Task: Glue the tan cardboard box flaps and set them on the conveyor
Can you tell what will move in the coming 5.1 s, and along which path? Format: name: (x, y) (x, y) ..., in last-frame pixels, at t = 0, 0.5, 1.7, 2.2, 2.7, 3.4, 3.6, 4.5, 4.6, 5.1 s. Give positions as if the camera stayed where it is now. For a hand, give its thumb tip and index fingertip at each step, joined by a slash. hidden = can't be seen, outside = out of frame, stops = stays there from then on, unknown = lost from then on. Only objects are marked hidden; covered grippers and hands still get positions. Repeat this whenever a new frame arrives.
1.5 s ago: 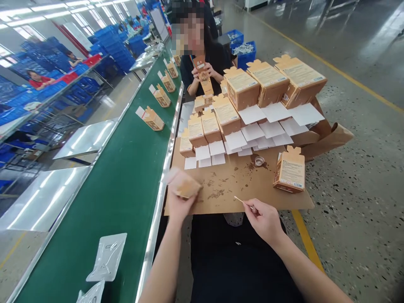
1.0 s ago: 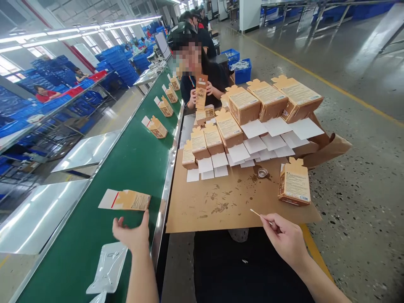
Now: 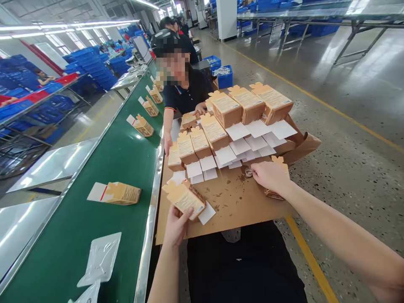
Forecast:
cotton glue swab: (252, 170) (216, 218) (247, 215) (252, 208) (240, 216) (216, 219) (217, 216) (238, 216) (239, 212) (243, 207)
tan cardboard box: (186, 198) (190, 197) hidden (146, 147) stops
tan cardboard box: (175, 157) (175, 157) (175, 157) (175, 157) (176, 157) (189, 201) (190, 201) (146, 219) (116, 224) (135, 183)
right hand: (252, 171)/(257, 177) (221, 219)/(220, 227) (252, 218)/(252, 226) (261, 213)/(258, 220) (246, 218)/(245, 227) (219, 220)/(221, 229) (221, 218)/(221, 227) (241, 217)/(242, 227) (243, 214)/(244, 224) (248, 211)/(247, 219)

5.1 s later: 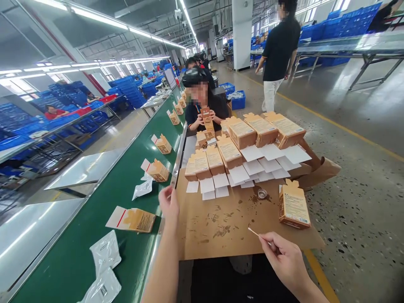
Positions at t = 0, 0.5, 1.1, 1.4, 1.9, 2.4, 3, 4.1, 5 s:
cotton glue swab: (255, 232) (264, 237) (229, 240) (230, 238) (250, 243) (249, 244) (257, 237) (271, 204) (231, 245)
tan cardboard box: (191, 168) (182, 189) (203, 213) (207, 211) (214, 223) (211, 222) (120, 248) (164, 163) (164, 163)
tan cardboard box: hidden (191, 172) (191, 172) (191, 172) (191, 172) (191, 172) (191, 172) (168, 188) (206, 215)
left hand: (177, 189)/(171, 190) (180, 201)/(176, 201) (212, 222)/(198, 214) (217, 222)/(201, 213) (223, 237)/(203, 223) (217, 232)/(199, 221) (137, 251)/(101, 264) (175, 201)/(175, 194) (216, 228)/(202, 216)
right hand: (261, 237)/(259, 247) (271, 242)/(269, 251) (234, 243)/(235, 257) (235, 244)/(235, 253) (258, 248)/(255, 259) (256, 248)/(255, 261) (263, 242)/(264, 254) (276, 209)/(274, 217) (239, 246)/(238, 256)

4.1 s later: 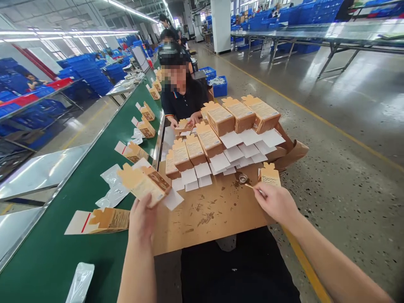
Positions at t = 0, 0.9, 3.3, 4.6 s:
cotton glue swab: (251, 187) (217, 228) (249, 219) (225, 223)
tan cardboard box: (146, 183) (190, 205) (122, 162) (122, 162)
tan cardboard box: (172, 165) (172, 165) hidden (187, 216)
left hand: (156, 195)/(157, 188) (202, 215)/(188, 206) unknown
right hand: (256, 190)/(255, 197) (224, 227)/(223, 237) (255, 223)/(253, 230) (231, 226)/(231, 237)

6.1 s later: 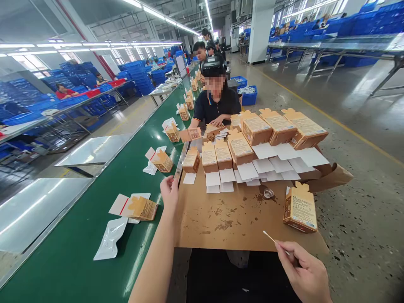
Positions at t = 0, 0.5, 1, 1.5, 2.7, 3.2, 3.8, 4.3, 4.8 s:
cotton glue swab: (270, 237) (274, 241) (250, 234) (223, 234) (252, 235) (256, 235) (255, 239) (220, 233) (243, 236)
tan cardboard box: (191, 160) (188, 174) (189, 212) (202, 209) hidden (148, 203) stops
tan cardboard box: (191, 134) (191, 134) (191, 134) (191, 134) (191, 134) (191, 134) (191, 205) (197, 206) (206, 219)
left hand: (175, 180)/(173, 179) (188, 182)/(182, 183) (188, 225)/(184, 214) (206, 223)/(194, 213) unknown
right hand: (278, 245)/(277, 254) (282, 250)/(280, 258) (258, 237)/(254, 246) (226, 238)/(226, 249) (257, 238)/(257, 251) (263, 239)/(261, 249) (262, 244)/(259, 253) (224, 240)/(221, 248) (249, 240)/(247, 250)

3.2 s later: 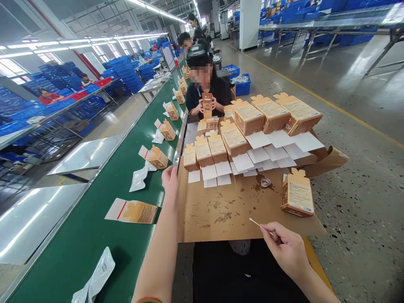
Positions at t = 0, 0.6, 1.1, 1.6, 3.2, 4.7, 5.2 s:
cotton glue swab: (256, 223) (256, 227) (221, 224) (244, 225) (270, 224) (230, 227) (250, 226)
tan cardboard box: (190, 157) (191, 200) (197, 201) (207, 212) (164, 153) stops
tan cardboard box: hidden (186, 154) (186, 154) (186, 154) hidden (206, 203) (214, 211)
right hand: (263, 227)/(261, 236) (262, 231)/(260, 239) (226, 231)/(223, 238) (249, 229)/(248, 238) (280, 226)/(276, 235) (232, 226)/(233, 239) (254, 227)/(254, 242)

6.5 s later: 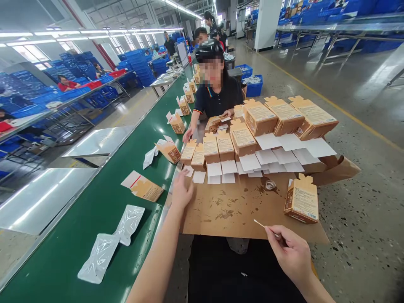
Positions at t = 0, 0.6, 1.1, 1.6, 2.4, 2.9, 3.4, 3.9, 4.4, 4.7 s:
cotton glue swab: hidden (259, 224) (255, 232) (232, 224) (251, 230) (248, 230) (266, 230) (270, 205) (274, 186) (271, 183)
tan cardboard box: (189, 152) (185, 159) (189, 202) (202, 201) (162, 209) (135, 214) (129, 198) (130, 196) (165, 197) (191, 198)
left hand: (192, 181)/(190, 169) (178, 164)/(177, 166) (196, 212)/(189, 201) (213, 215)/(203, 203) (181, 212)/(163, 207) (154, 219)/(131, 216) (154, 210)/(137, 213) (121, 187)/(103, 190) unknown

